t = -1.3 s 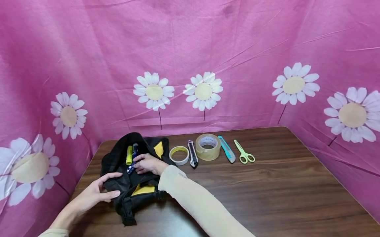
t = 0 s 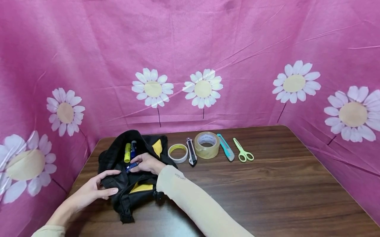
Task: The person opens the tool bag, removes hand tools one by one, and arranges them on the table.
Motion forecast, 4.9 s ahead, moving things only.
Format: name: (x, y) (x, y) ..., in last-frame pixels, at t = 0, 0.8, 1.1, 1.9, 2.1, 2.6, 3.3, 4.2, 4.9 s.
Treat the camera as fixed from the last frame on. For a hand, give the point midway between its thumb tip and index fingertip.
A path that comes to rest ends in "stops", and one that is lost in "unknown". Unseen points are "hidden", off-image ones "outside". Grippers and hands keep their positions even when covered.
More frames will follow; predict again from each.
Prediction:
blue and white glue stick: (132, 166) (129, 164) (130, 165) (153, 152) (164, 147) (193, 135) (235, 129) (253, 136) (253, 141)
left hand: (119, 182) (118, 183) (119, 183) (120, 183) (120, 183) (120, 183) (120, 183) (113, 177) (116, 180)
right hand: (131, 169) (128, 166) (125, 158) (151, 138) (161, 134) (192, 123) (237, 118) (256, 128) (258, 134)

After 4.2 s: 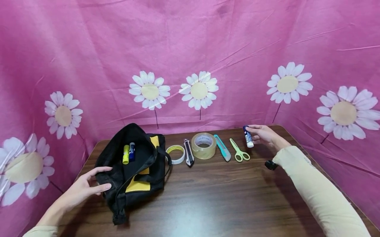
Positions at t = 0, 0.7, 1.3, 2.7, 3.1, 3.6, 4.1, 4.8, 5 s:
left hand: (111, 179) (114, 181) (116, 183) stops
right hand: (251, 128) (253, 134) (254, 136) (202, 123) (162, 127) (124, 145) (128, 149) (134, 152) (133, 153)

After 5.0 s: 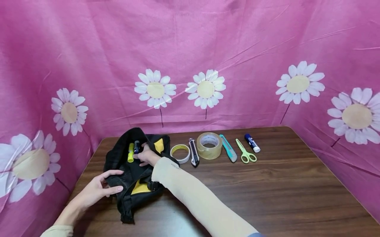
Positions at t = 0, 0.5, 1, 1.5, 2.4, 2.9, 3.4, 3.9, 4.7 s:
blue and white glue stick: (137, 148) (138, 146) (136, 147) (133, 149) (130, 157) (133, 150) (163, 131) (197, 121) (236, 120)
right hand: (138, 152) (139, 150) (137, 157) (138, 158) (130, 160) (138, 150) (166, 135) (200, 127) (240, 122)

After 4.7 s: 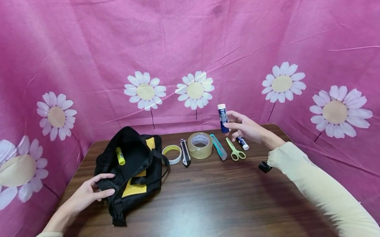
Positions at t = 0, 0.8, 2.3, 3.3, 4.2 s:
blue and white glue stick: (223, 118) (253, 126) (250, 141) stops
right hand: (228, 121) (258, 126) (255, 140) (260, 135) (194, 125)

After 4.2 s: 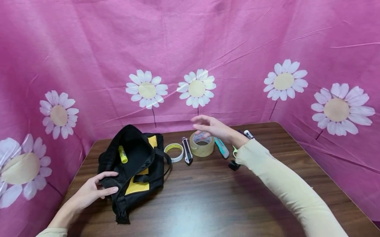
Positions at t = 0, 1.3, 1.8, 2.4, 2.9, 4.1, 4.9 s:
yellow glue stick: (123, 155) (123, 155) (122, 155) (123, 155) (124, 156) (122, 158) (144, 130)
right hand: (196, 123) (120, 150) (122, 155) (123, 156) (123, 159) (120, 163) (147, 131)

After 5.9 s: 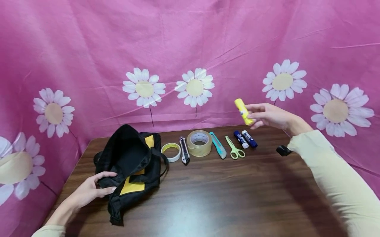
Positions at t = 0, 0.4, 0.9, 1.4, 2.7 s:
yellow glue stick: (244, 112) (261, 124) (262, 136) (260, 137) (255, 137)
right hand: (250, 112) (268, 124) (269, 136) stops

